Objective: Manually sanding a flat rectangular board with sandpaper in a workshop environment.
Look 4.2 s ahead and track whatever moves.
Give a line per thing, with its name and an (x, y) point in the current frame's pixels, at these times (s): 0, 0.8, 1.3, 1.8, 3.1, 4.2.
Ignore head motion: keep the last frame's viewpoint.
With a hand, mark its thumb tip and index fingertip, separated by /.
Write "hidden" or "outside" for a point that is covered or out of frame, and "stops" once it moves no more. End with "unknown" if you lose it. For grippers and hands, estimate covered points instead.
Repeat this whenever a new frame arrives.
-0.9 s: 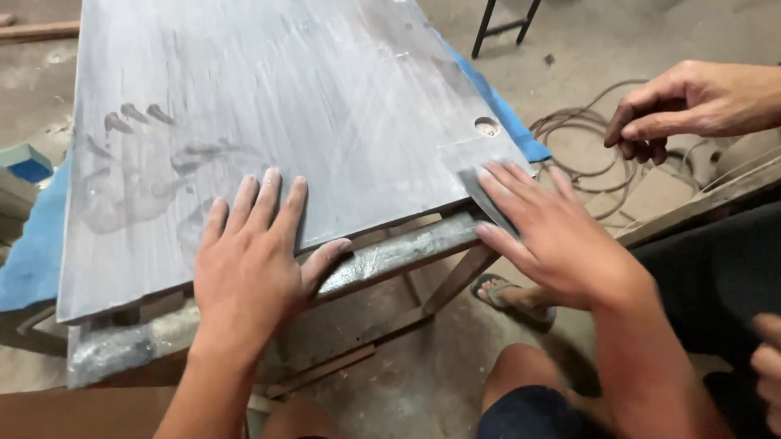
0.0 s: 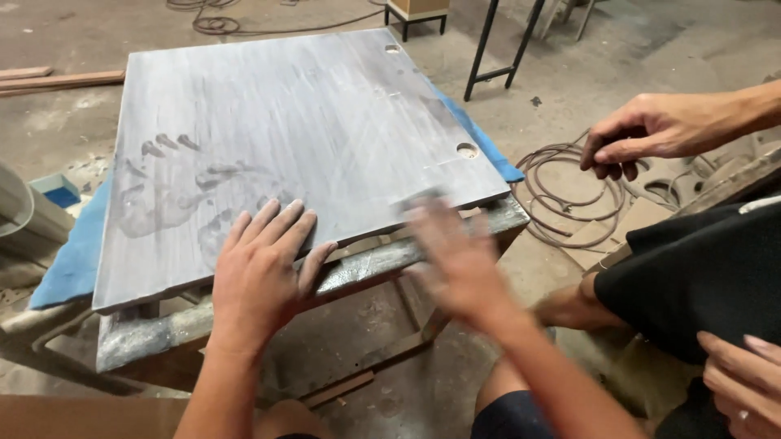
gray sandpaper piece: (422, 204) (391, 210) (376, 214) (252, 253) (466, 149) outside
left hand: (329, 248)/(311, 219) (182, 316)/(115, 286) (122, 336)/(130, 338) (156, 305)/(135, 285) outside outside
right hand: (416, 264)/(415, 211) (390, 276)/(375, 226) (397, 279)/(369, 239) (305, 308)/(260, 278) (468, 195)/(450, 195) outside

